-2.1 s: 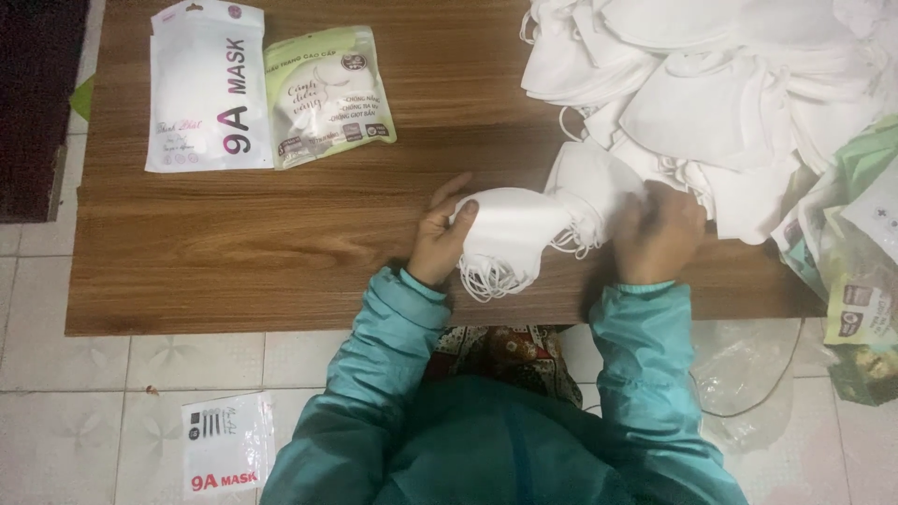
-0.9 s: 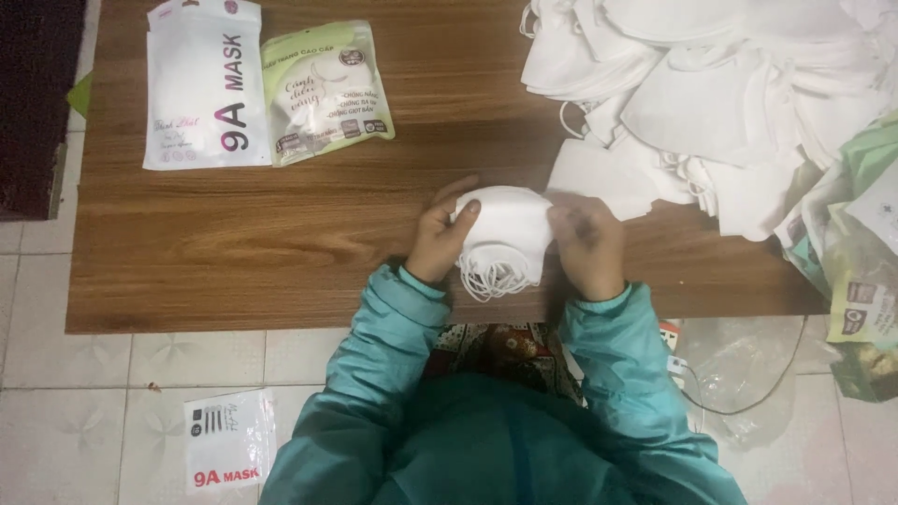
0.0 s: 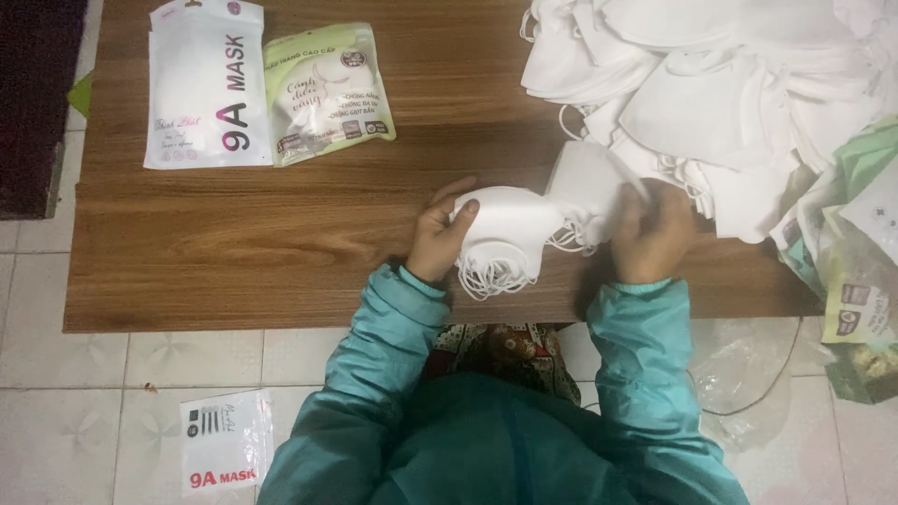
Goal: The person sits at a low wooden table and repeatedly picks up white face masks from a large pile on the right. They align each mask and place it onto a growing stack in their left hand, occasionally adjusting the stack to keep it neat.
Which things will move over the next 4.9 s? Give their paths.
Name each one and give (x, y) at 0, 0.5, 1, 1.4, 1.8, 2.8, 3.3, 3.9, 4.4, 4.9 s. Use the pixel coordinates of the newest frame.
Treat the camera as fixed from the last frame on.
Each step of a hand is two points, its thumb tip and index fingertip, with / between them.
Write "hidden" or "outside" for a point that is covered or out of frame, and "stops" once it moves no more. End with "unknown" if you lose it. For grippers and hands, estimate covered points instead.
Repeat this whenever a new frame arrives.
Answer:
stack of white face masks: (501, 237) (501, 248) (504, 240) (504, 239) (504, 240) (500, 243) (502, 236) (490, 228) (488, 215) (495, 216)
white face mask: (592, 191) (517, 220) hidden hidden hidden hidden hidden hidden hidden hidden
white face mask: hidden (586, 177) (586, 177) (587, 187) (612, 187) (506, 222) hidden hidden hidden hidden
small bunch of white face masks: hidden hidden hidden hidden hidden hidden hidden (571, 231) (626, 192) (603, 185)
left hand: (475, 203)/(482, 199) (463, 194)/(483, 196) (480, 209)/(485, 199) (480, 210)/(486, 201) (479, 208)/(484, 201) (462, 192)/(485, 193) (477, 208)/(483, 192) (454, 193)/(470, 179) (458, 191)/(440, 163) (471, 192)/(476, 181)
right hand: (631, 188)/(641, 186) (542, 209)/(551, 199) (601, 182)/(612, 172) (594, 205)/(637, 170) (651, 183)/(667, 179) (534, 207)/(543, 194) (547, 216)/(562, 197) (528, 234)/(568, 198) (609, 183)/(661, 158) (591, 198)/(626, 165)

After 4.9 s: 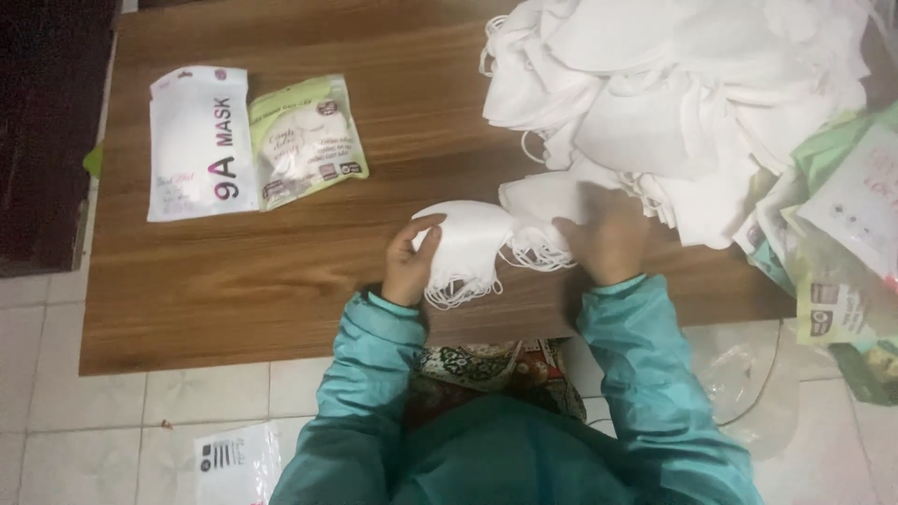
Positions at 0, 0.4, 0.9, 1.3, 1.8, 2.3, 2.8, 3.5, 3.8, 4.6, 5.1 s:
stack of white face masks: (462, 248) (455, 236) (429, 195) (439, 201) (434, 199) (434, 207) (442, 206) (442, 205) (441, 205) (433, 202) (430, 192)
small bunch of white face masks: (544, 213) (514, 203) (485, 203) (481, 206) (409, 186) stops
white face mask: hidden hidden hidden hidden (524, 184) (438, 194) hidden hidden hidden hidden hidden
left hand: (436, 228)/(440, 218) (437, 215)/(437, 206) (406, 180)/(409, 167) (417, 184)/(420, 173) (412, 179)/(417, 171) (414, 179)/(418, 174) (413, 181)/(418, 174) (412, 183)/(417, 172) (412, 182)/(413, 167) (409, 180)/(421, 176) (401, 179)/(403, 164)
right hand: (555, 222)/(585, 187) (550, 218)/(585, 179) (540, 207)/(568, 176) (545, 206)/(565, 188) (577, 165)/(580, 157) (471, 171)/(480, 164) (522, 212)/(561, 161) (556, 191)/(560, 183) (504, 221)/(525, 185) (429, 215)/(428, 208) (482, 243)/(507, 195)

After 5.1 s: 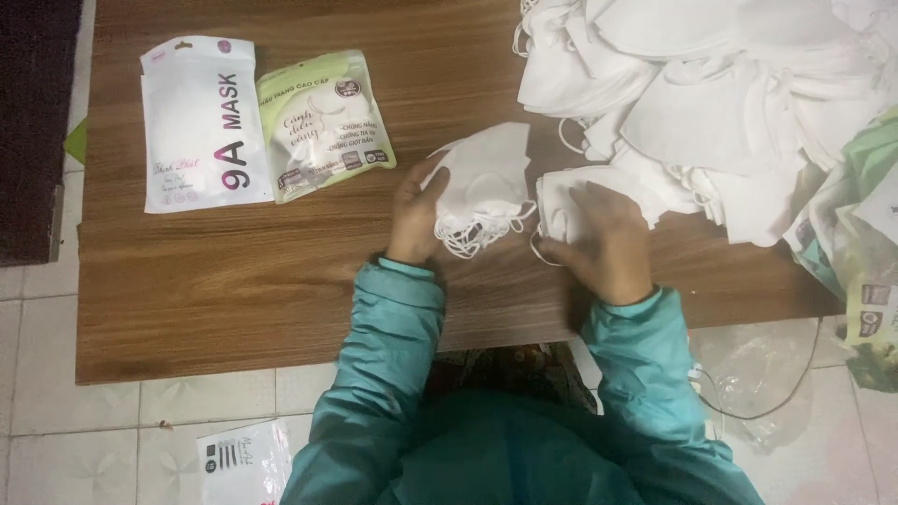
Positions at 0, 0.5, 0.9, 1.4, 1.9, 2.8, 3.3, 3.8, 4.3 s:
stack of white face masks: (481, 187) (487, 195) (488, 197) (480, 202) (483, 200) (496, 213) (488, 245) (490, 198) (494, 197)
white face mask: (575, 201) (596, 197) (577, 206) (486, 188) hidden hidden hidden hidden hidden
left hand: (451, 171)/(451, 155) (454, 176)/(457, 160) (455, 176)/(460, 163) (455, 181)/(452, 156) (406, 165)/(454, 170) (452, 189)/(476, 174) (480, 259)/(495, 187) (468, 183)/(463, 173) (468, 182)/(468, 176)
right hand: (536, 244)/(567, 193) (598, 214)/(598, 205) (601, 205)/(606, 188) (533, 208)/(524, 173) (502, 214)/(508, 202) (496, 229)/(508, 210) (482, 255)/(488, 230) (530, 204)/(518, 181) (538, 197)/(517, 186)

